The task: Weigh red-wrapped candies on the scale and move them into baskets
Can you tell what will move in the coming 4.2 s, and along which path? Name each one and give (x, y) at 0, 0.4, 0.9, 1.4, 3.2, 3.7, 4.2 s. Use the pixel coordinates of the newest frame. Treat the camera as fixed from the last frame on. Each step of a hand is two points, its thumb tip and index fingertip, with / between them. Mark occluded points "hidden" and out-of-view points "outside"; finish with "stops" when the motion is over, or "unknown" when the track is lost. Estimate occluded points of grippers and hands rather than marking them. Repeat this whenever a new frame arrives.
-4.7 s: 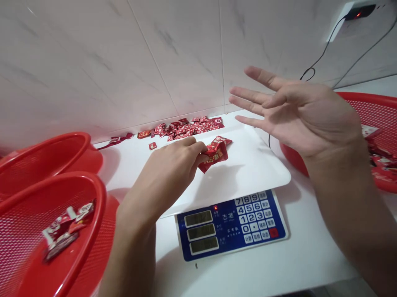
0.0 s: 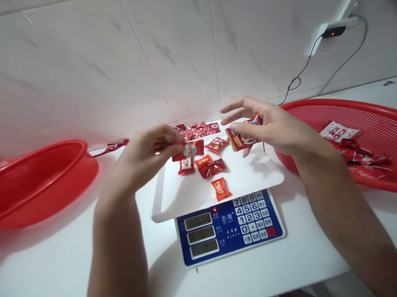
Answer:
red candy with round white label: (189, 150) (178, 188) (178, 188) (178, 188) hidden hidden hidden
left hand: (187, 148)/(187, 146) (178, 145)/(178, 142) (184, 147)/(182, 145) (207, 176)/(197, 140) unknown
right hand: (226, 129)/(219, 116) (229, 125)/(223, 112) (226, 128)/(221, 114) (232, 135)/(221, 113) (283, 131)/(272, 124) (298, 149)/(287, 148) (248, 135)/(241, 120)

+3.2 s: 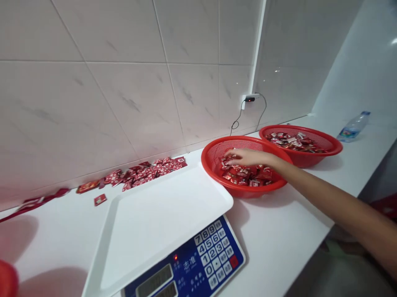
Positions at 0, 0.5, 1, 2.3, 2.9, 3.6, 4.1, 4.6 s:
dark red candy with white emblem: hidden hidden (205, 190) (171, 233) stops
red and gold candy: hidden hidden (181, 176) (163, 198) stops
small orange candy: hidden hidden (202, 163) (174, 207) (164, 207) stops
red and white candy: hidden hidden hidden (190, 200) (181, 198) stops
maroon candy packet: hidden hidden hidden (190, 181) (197, 156) (195, 201) stops
right hand: (230, 165)/(224, 159) (247, 177)/(240, 177) (197, 177)/(192, 164) (170, 201)/(170, 191) (178, 157)/(174, 162) (173, 173)/(170, 161) (248, 181)/(238, 167) (237, 171)/(236, 169)

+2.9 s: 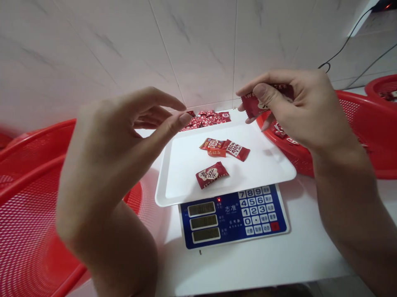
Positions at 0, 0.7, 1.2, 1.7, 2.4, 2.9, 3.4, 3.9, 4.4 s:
maroon candy packet: (261, 101) (242, 156) stops
handful of red candies: hidden hidden hidden (323, 129) hidden hidden (374, 109) (352, 108) hidden
right hand: (249, 86)/(237, 97) (238, 109)/(229, 97) (314, 152)/(301, 132) (305, 135)/(306, 132) unknown

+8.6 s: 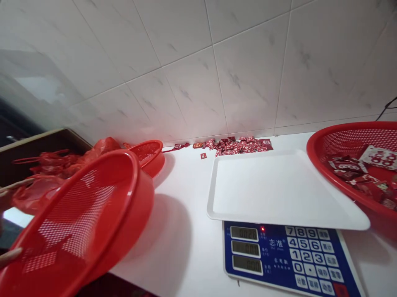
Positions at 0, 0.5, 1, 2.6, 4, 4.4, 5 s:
red packet with dark emblem: hidden hidden (285, 160) (251, 182) stops

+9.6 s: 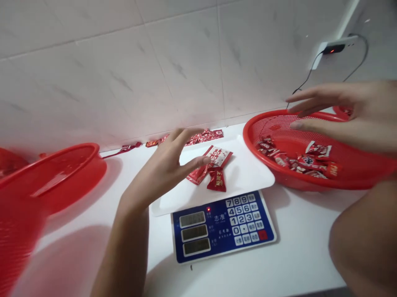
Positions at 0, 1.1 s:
dark red candy with gold lettering: (216, 179) (217, 169)
left hand: (209, 156)/(207, 132) (224, 172)/(229, 162)
right hand: (296, 119)/(289, 102) (305, 114)/(296, 97)

